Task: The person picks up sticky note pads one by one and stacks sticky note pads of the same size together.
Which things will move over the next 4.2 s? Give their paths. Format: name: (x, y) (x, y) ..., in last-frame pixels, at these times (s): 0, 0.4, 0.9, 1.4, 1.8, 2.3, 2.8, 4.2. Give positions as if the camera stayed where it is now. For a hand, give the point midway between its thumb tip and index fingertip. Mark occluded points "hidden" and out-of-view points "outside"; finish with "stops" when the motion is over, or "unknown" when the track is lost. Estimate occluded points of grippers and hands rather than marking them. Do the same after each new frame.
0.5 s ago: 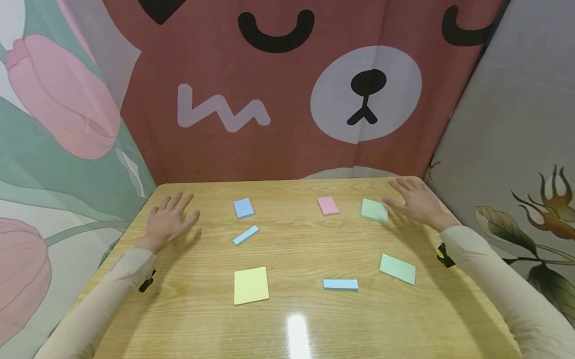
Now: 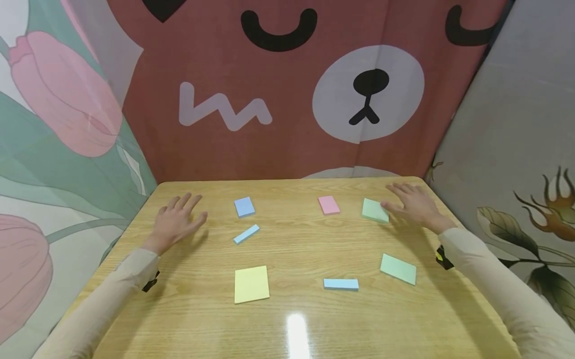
left hand: (204, 205) (207, 207) (214, 211) (218, 215) (220, 219) (223, 220) (226, 222) (240, 232)
right hand: (388, 195) (386, 196) (381, 201) (379, 205) (379, 207) (377, 209) (376, 211) (378, 214)

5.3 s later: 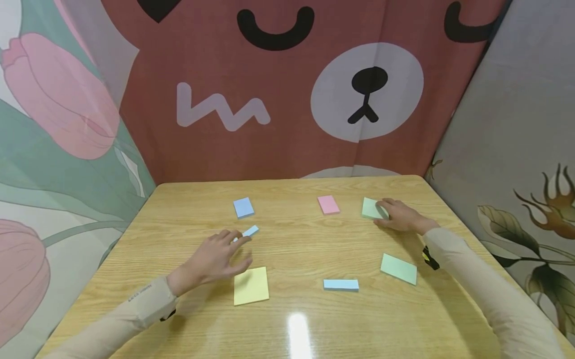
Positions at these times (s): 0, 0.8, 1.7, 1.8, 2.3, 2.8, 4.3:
left hand: (253, 250) (256, 266) (257, 278) (257, 278) (256, 281) (257, 281) (255, 270)

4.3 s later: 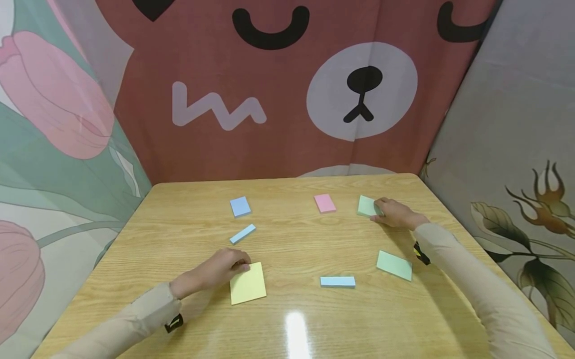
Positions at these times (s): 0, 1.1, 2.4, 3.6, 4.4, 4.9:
yellow square sticky note pad: (247, 282) (248, 282) (257, 272) (272, 257) (275, 248) (276, 247)
left hand: (252, 269) (255, 267) (263, 257) (278, 243) (282, 236) (283, 236)

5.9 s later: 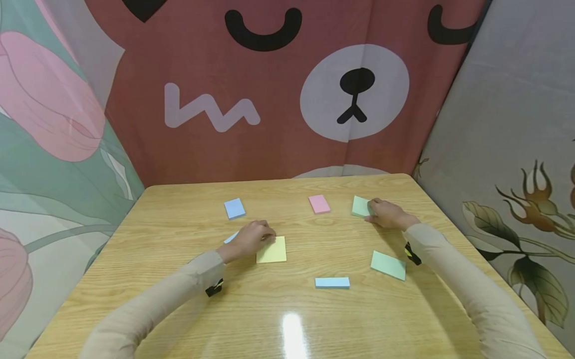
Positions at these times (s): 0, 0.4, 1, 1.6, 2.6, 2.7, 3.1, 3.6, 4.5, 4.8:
left hand: (278, 239) (278, 246) (271, 251) stops

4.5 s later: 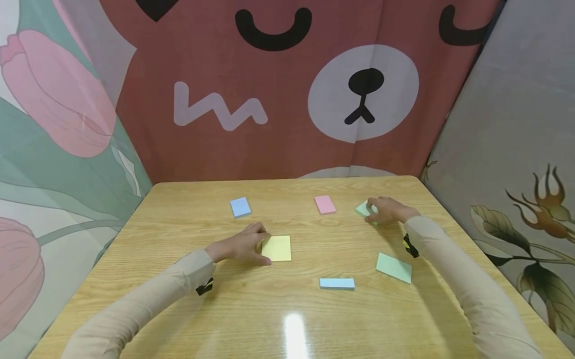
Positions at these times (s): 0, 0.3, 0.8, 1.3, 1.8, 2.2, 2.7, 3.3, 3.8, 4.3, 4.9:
green square sticky note pad: (369, 210) (369, 210) (369, 210) (369, 211) (369, 211) (365, 211) (362, 211) (351, 216) (341, 219) (337, 226) (329, 229)
right hand: (369, 214) (369, 214) (369, 214) (370, 215) (370, 215) (366, 215) (362, 216) (352, 221) (342, 225) (337, 230) (329, 234)

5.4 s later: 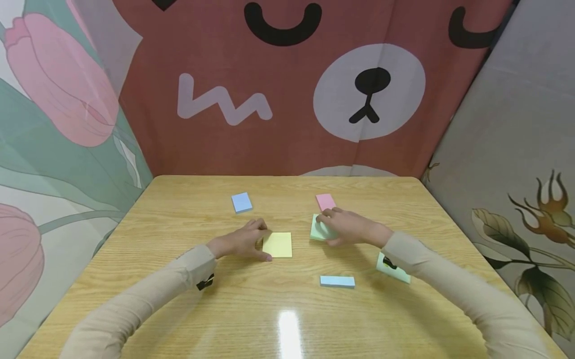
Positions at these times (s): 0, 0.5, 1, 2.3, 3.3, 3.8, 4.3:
green square sticky note pad: (323, 227) (316, 229) (304, 234) (293, 242) (283, 243) (279, 242) (277, 242)
right hand: (325, 232) (315, 233) (304, 237) (291, 247) (280, 248) (277, 248) (275, 248)

